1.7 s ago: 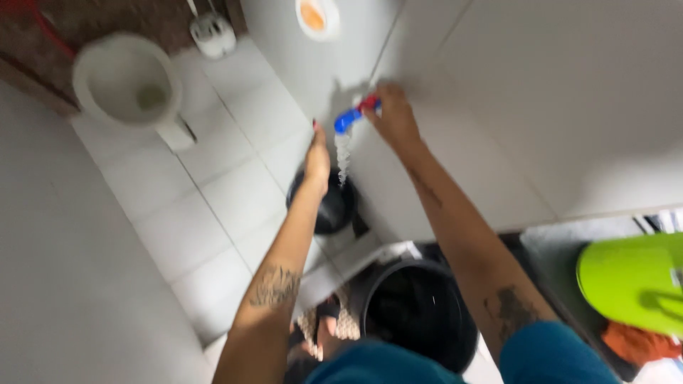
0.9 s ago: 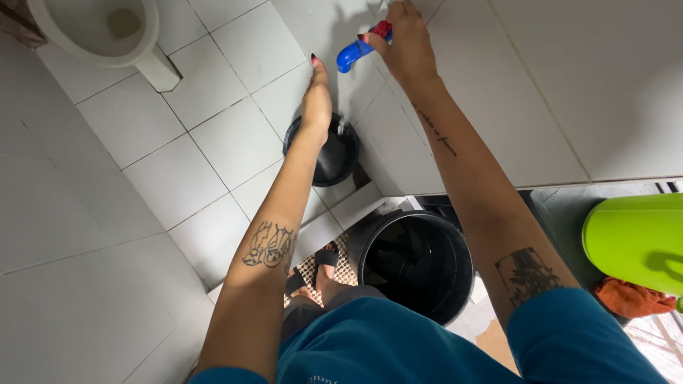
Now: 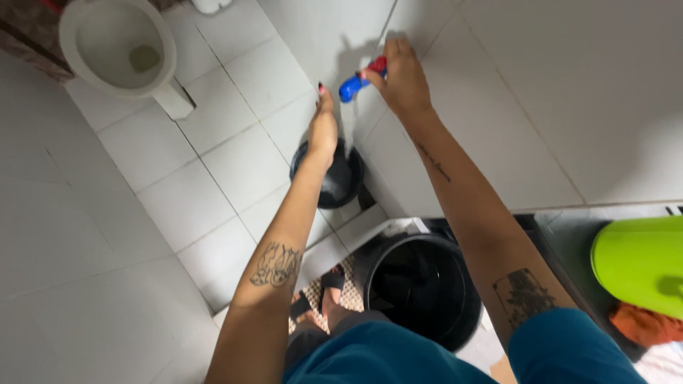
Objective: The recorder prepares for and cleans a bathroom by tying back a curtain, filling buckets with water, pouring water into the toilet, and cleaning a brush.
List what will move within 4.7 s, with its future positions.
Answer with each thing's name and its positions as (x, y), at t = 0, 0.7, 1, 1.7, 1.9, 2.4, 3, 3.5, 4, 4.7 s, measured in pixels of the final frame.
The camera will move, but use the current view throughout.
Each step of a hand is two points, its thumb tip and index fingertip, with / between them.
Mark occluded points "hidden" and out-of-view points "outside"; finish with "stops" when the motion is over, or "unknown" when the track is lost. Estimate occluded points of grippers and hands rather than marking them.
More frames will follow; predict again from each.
small black bucket: (329, 174) (329, 174) (329, 174) (329, 174) (329, 174) (329, 174) (332, 111) (299, 94) (157, 55) (132, 78)
red tap handle: (377, 66) (374, 63) (373, 65) (428, 39) (447, 31) (498, 7) stops
left hand: (322, 88)/(323, 91) (318, 89)/(317, 96) (318, 90)/(317, 94) (320, 88)/(322, 95) (321, 100)/(324, 103) (318, 147)/(316, 148) (317, 159)/(307, 157) (296, 143)/(288, 148) (215, 138)/(212, 144) (187, 133)/(181, 137)
right hand: (362, 77)/(385, 59) (361, 74)/(389, 50) (358, 75)/(386, 48) (368, 49)/(388, 69) (383, 53)/(407, 69) (383, 180)/(392, 178) (373, 175)/(381, 174) (374, 157)/(374, 161) (281, 107)/(283, 101) (273, 126)/(270, 125)

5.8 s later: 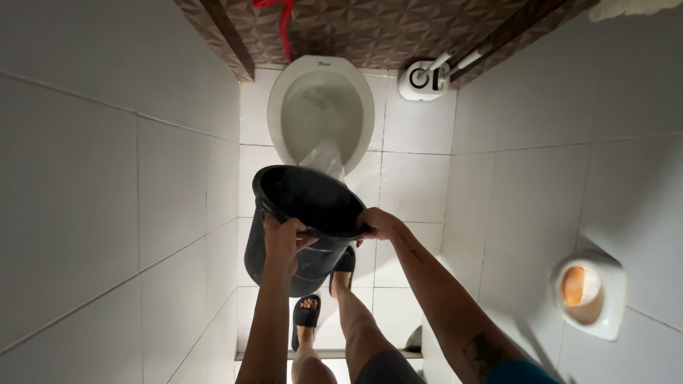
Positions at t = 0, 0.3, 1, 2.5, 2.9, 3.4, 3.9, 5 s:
small black bucket: (303, 226) (295, 229) (263, 232) (370, 240) (382, 258) (392, 269) stops
red tap handle: (635, 338) (635, 338) (635, 338) (635, 338) (588, 317) (534, 292) (484, 269) (470, 267)
left hand: (300, 225)/(294, 218) (305, 222)/(292, 212) (325, 213)/(309, 210) (337, 264)/(329, 264) (349, 276)/(342, 272) (358, 280)/(353, 276) stops
right hand: (361, 236)/(359, 237) (359, 241)/(353, 241) (340, 257)/(331, 259) (436, 276)/(451, 266) (486, 264)/(508, 264) (483, 267)/(482, 267) (475, 265)/(480, 273) (457, 271)/(486, 273)

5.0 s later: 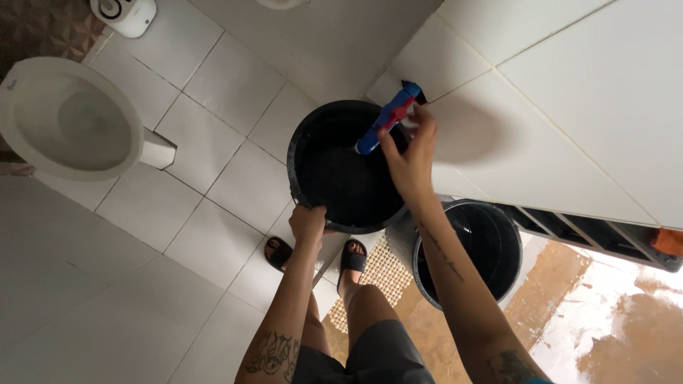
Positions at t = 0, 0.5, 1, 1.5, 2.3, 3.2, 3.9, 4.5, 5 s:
small black bucket: (351, 166) (356, 169) (358, 175) (360, 179) (354, 181) (350, 182) (347, 182) stops
red tap handle: (397, 114) (409, 125) (409, 125) (416, 134) (407, 136) (403, 137) (395, 140) (391, 139) (396, 134)
right hand: (379, 132)/(413, 107) (409, 192)/(440, 180) (411, 185)/(439, 168) (404, 147)/(424, 116) (392, 154)/(416, 118) (388, 157)/(421, 114) (382, 155)/(407, 125) (372, 147)/(406, 141) (385, 125)/(404, 147)

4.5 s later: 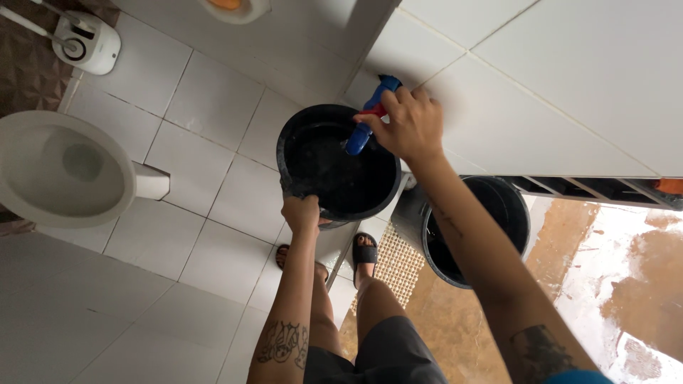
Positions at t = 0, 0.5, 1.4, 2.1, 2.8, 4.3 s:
small black bucket: (338, 163) (337, 159) (339, 130) (345, 132) (322, 196) (322, 196)
red tap handle: (375, 111) (380, 106) hidden hidden hidden (355, 71)
left hand: (315, 199)/(305, 192) (314, 193)/(314, 196) (319, 166)/(315, 171) (325, 165)/(314, 177) (275, 130)/(282, 96) (280, 144)/(297, 104)
right hand: (354, 122)/(389, 111) (364, 97)/(388, 118) (384, 152)/(383, 150) (380, 151)/(395, 146) (307, 75)/(333, 64) (344, 100)/(355, 68)

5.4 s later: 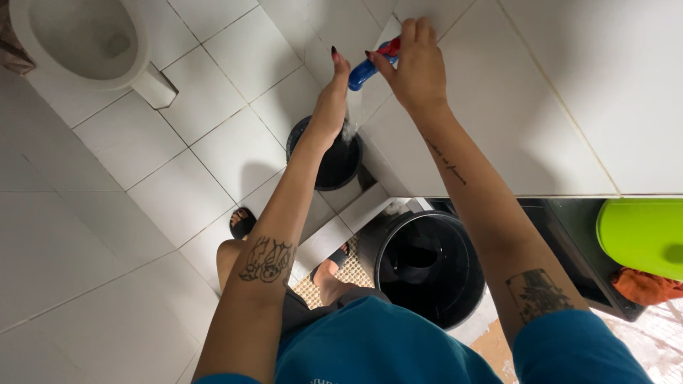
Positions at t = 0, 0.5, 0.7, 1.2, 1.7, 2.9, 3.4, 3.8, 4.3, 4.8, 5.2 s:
left hand: (335, 60)/(341, 61) (336, 65)/(345, 67) (336, 64)/(346, 70) (338, 62)/(351, 69) (340, 63)/(348, 70) (338, 64)/(344, 73) (338, 67)/(343, 76) stops
right hand: (368, 57)/(403, 32) (371, 61)/(406, 43) (369, 61)/(403, 42) (366, 60)/(400, 40) (365, 62)/(399, 47) (364, 64)/(404, 39) (365, 63)/(399, 49) (365, 61)/(400, 51) (365, 61)/(398, 49) (363, 62)/(400, 51) (362, 61)/(397, 46)

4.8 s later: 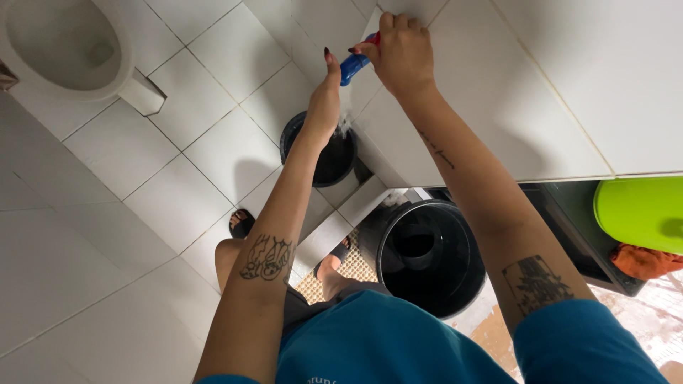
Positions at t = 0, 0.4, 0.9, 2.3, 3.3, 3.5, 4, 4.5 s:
red tap handle: (372, 39) (372, 39) (369, 40) (372, 42) (376, 41) (376, 43) (401, 48) (428, 54)
left hand: (330, 57)/(332, 66) (327, 57)/(330, 68) (327, 59)/(331, 76) (329, 53)/(344, 93) (333, 55)/(337, 75) (331, 58)/(337, 71) (342, 53)/(345, 52) (399, 69)/(401, 56)
right hand: (351, 50)/(389, 36) (350, 49)/(385, 31) (348, 52)/(386, 35) (349, 50)/(387, 38) (353, 50)/(391, 36) (352, 50)/(390, 43) (367, 36)/(387, 69) (424, 84)/(438, 92)

